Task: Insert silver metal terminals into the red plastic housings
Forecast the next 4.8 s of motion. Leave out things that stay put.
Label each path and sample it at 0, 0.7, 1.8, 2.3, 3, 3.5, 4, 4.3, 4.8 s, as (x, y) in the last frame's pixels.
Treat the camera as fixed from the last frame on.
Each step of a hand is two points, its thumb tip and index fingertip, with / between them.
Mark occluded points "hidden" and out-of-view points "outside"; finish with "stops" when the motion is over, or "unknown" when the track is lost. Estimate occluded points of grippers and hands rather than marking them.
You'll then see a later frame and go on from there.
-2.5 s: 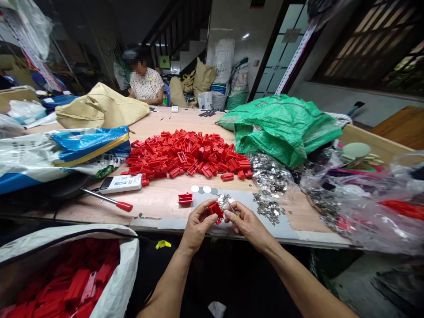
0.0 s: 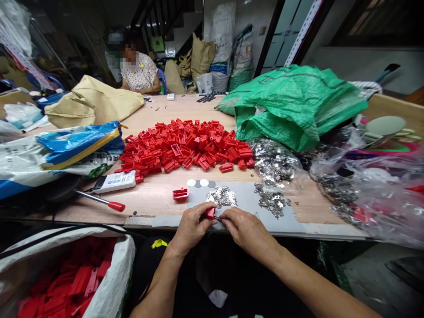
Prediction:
red plastic housing: (210, 213) (201, 221) (208, 237) (202, 239) hidden hidden hidden hidden hidden
red plastic housing: (180, 194) (180, 194) (180, 194) (180, 194) (180, 194) (178, 195) (201, 235) (207, 233) (209, 237)
small yellow-handled screwdriver: (221, 220) (231, 230) (223, 239) hidden hidden hidden hidden hidden hidden
left hand: (215, 221)/(219, 205) (211, 227)/(207, 214) (199, 224)/(207, 226) (194, 225)/(200, 227) (163, 228)/(173, 216) (176, 229)/(180, 223) (200, 233)/(198, 227) (206, 233)/(203, 226) (208, 239)/(205, 231)
right hand: (225, 219)/(220, 221) (232, 226)/(223, 222) (222, 244)/(208, 223) (214, 233)/(201, 230) (94, 274)/(82, 239) (184, 200)/(180, 197) (219, 235)/(210, 225) (288, 206)/(280, 200) (275, 189)/(271, 188)

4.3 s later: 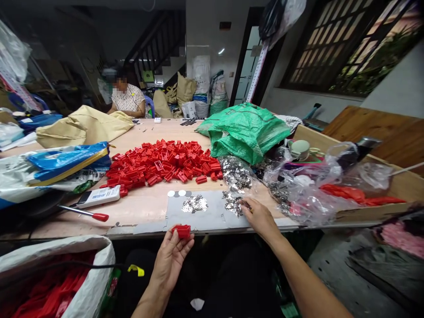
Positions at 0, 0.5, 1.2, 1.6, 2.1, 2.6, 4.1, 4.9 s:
red plastic housing: (182, 231) (182, 234) (185, 235) (186, 236) (185, 236) (181, 241) (182, 259) (204, 241)
left hand: (180, 231)/(179, 226) (181, 235)/(180, 230) (183, 235)/(182, 231) (184, 236)/(182, 230) (184, 237)/(181, 230) (177, 241)/(176, 233) (179, 257)/(178, 251) (211, 245)/(204, 232)
right hand: (244, 205)/(239, 202) (236, 193)/(233, 193) (250, 201)/(244, 197) (241, 201)/(233, 194) (227, 200)/(219, 196) (243, 201)/(238, 199) (246, 191)/(243, 190) (237, 220)/(233, 219)

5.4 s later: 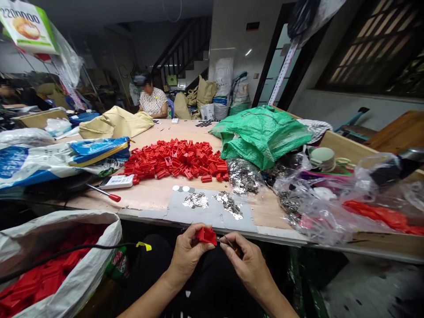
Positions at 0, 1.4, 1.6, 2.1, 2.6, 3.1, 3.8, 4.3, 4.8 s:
red plastic housing: (207, 236) (201, 237) (200, 238) (198, 239) (197, 237) (196, 236) (197, 239) stops
small yellow-handled screwdriver: (233, 246) (221, 234) (223, 241) (222, 243) (219, 240) (218, 240) (221, 243) stops
left hand: (213, 244)/(210, 227) (207, 245)/(203, 227) (206, 244)/(204, 228) (202, 244)/(202, 229) (203, 244)/(199, 227) (201, 242)/(198, 227) (203, 245)/(200, 231) (205, 249)/(202, 231) (203, 246)/(199, 229)
right hand: (223, 243)/(222, 246) (215, 235)/(215, 237) (211, 238)/(214, 243) (210, 237)/(215, 244) (207, 235)/(211, 242) (207, 234)/(212, 244) (210, 238)/(215, 245) (209, 241)/(213, 248) (208, 240)/(211, 246)

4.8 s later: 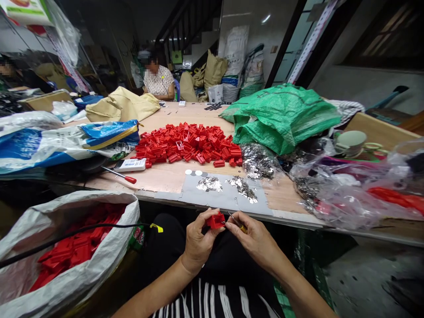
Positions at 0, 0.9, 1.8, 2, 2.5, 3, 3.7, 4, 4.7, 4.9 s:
red plastic housing: (215, 221) (218, 224) (218, 224) (218, 227) (216, 226) (209, 217) (200, 204) (200, 202) (204, 202) (203, 196)
small yellow-handled screwdriver: (241, 227) (239, 225) (242, 225) (237, 224) (232, 221) (223, 212) (220, 197) (219, 192) (222, 205) hidden
left hand: (222, 227)/(219, 212) (223, 229)/(222, 215) (224, 231)/(222, 216) (225, 233)/(223, 217) (224, 232)/(221, 218) (213, 220)/(209, 210) (202, 205)/(198, 199) (200, 201)/(199, 192) (207, 202)/(207, 191) (210, 200)/(205, 189)
right hand: (228, 222)/(230, 227) (230, 223)/(231, 229) (228, 221)/(233, 228) (224, 223)/(230, 229) (225, 224)/(227, 224) (219, 214)/(217, 214) (220, 188)/(221, 190) (214, 195)/(215, 198) (214, 209)/(211, 205) (221, 198)/(213, 194)

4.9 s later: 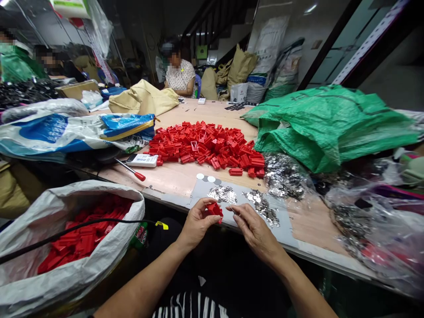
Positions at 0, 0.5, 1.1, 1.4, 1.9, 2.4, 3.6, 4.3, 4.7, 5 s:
red plastic housing: (213, 210) (216, 207) (217, 207) (217, 206) (218, 214) (220, 225) (192, 193) hidden hidden hidden
left hand: (221, 217)/(217, 202) (223, 215)/(225, 202) (222, 214)/(227, 202) (223, 214)/(226, 202) (224, 216)/(222, 207) (216, 216)/(217, 218) (201, 227)/(206, 227) (205, 244)/(205, 244) stops
right hand: (235, 216)/(226, 209) (231, 215)/(225, 213) (230, 215)/(224, 216) (228, 215)/(222, 216) (237, 229)/(229, 215) (231, 229)/(221, 217) (189, 201)/(195, 195) (239, 229)/(233, 223) (285, 236)/(284, 233) (277, 224)/(276, 223)

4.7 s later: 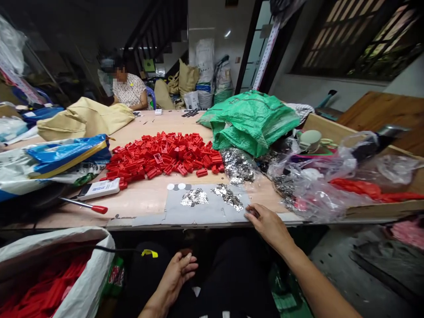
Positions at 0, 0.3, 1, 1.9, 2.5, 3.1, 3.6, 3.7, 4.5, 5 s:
small yellow-handled screwdriver: hidden hidden hidden hidden hidden hidden hidden hidden (225, 235) (233, 204)
silver metal terminal: hidden hidden hidden hidden hidden hidden hidden hidden (210, 236) (220, 202)
left hand: (191, 251)/(189, 252) (190, 251)/(188, 252) (190, 251)/(188, 253) (190, 251)/(189, 251) (195, 251)/(194, 250) (197, 235)/(200, 241) (203, 245)/(205, 247) (203, 247)/(205, 248) (207, 239)/(207, 248) (191, 184)/(190, 179)
right hand: (248, 214)/(247, 212) (240, 206)/(240, 206) (230, 198)/(226, 198) (227, 199)/(225, 201) (222, 199)/(221, 200) (202, 237)/(202, 240) unknown

